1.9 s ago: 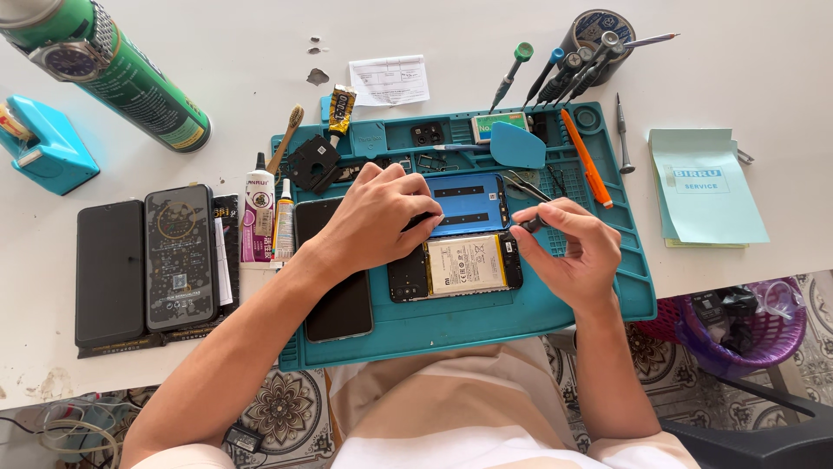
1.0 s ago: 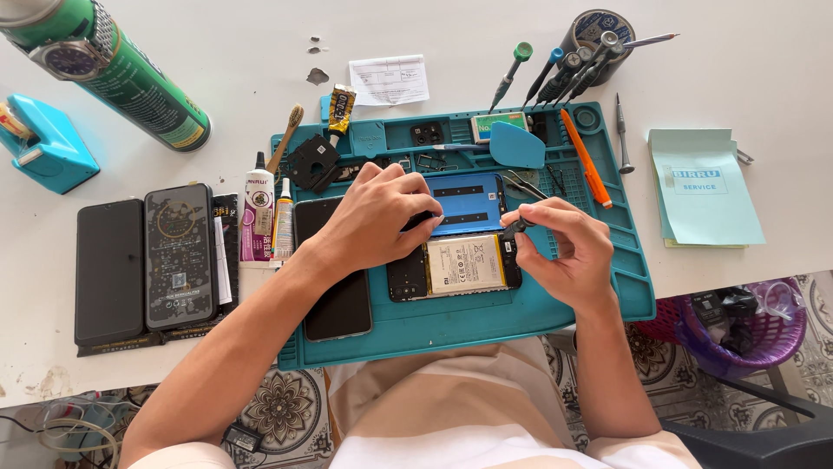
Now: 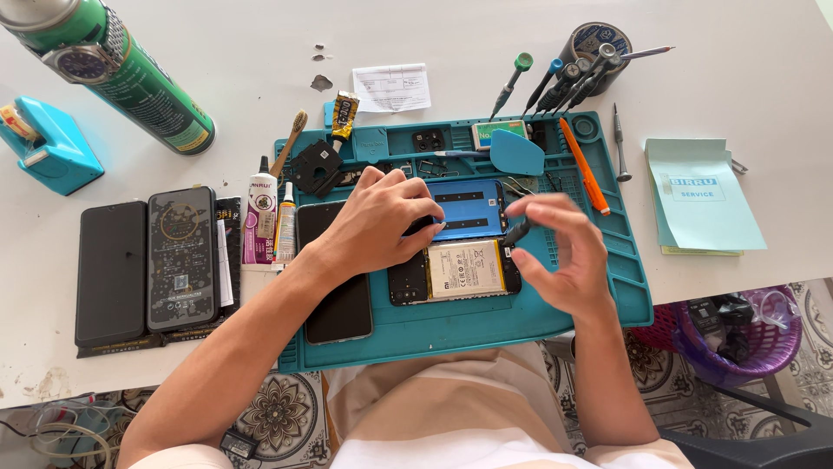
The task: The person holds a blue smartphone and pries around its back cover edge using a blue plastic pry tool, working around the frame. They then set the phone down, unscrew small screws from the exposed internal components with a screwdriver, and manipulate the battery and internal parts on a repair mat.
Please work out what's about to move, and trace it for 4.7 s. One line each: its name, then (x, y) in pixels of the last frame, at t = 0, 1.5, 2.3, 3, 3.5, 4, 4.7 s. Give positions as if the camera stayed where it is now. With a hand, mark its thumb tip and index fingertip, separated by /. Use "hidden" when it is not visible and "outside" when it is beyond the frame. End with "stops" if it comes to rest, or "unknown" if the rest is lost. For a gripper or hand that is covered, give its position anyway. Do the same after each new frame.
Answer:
dark gray precision screwdriver: (517, 233) (520, 222) (536, 221) (533, 225) (520, 224) (526, 217) (522, 217)
right hand: (514, 252)/(530, 214) (503, 234)/(538, 202) (515, 226)/(556, 206) (509, 231)/(552, 210) (508, 230)/(533, 204) (510, 227)/(544, 198) (509, 226)/(532, 200)

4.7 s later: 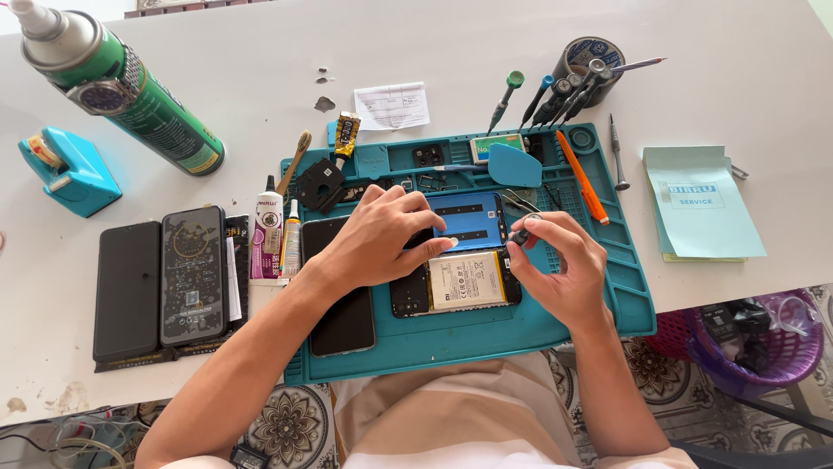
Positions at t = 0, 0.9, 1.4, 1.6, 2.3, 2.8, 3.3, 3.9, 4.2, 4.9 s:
right hand: (507, 246)/(528, 221) (506, 253)/(536, 227) (508, 252)/(538, 227) (509, 249)/(540, 230) (511, 253)/(538, 231) (512, 246)/(539, 222) (512, 241)/(541, 210) (515, 242)/(544, 211) stops

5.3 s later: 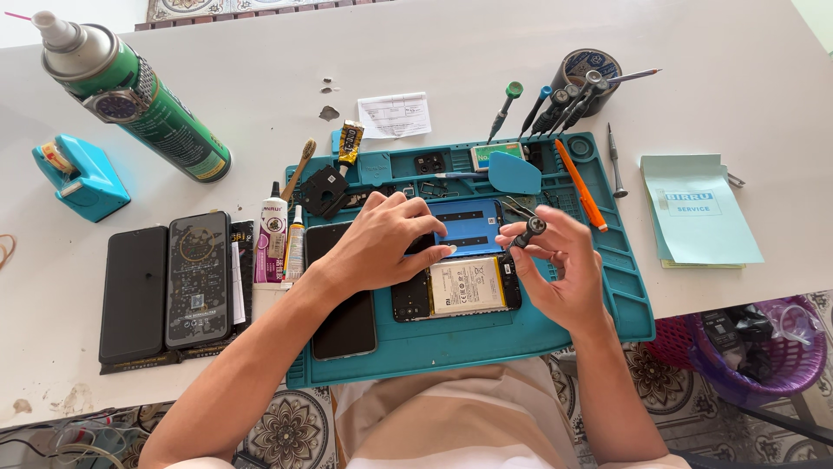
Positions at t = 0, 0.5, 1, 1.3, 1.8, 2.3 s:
right hand: (514, 249)/(535, 212) (509, 251)/(506, 240) (517, 250)/(537, 217) (509, 256)/(532, 228) (505, 257)/(528, 229) (525, 244)/(552, 215)

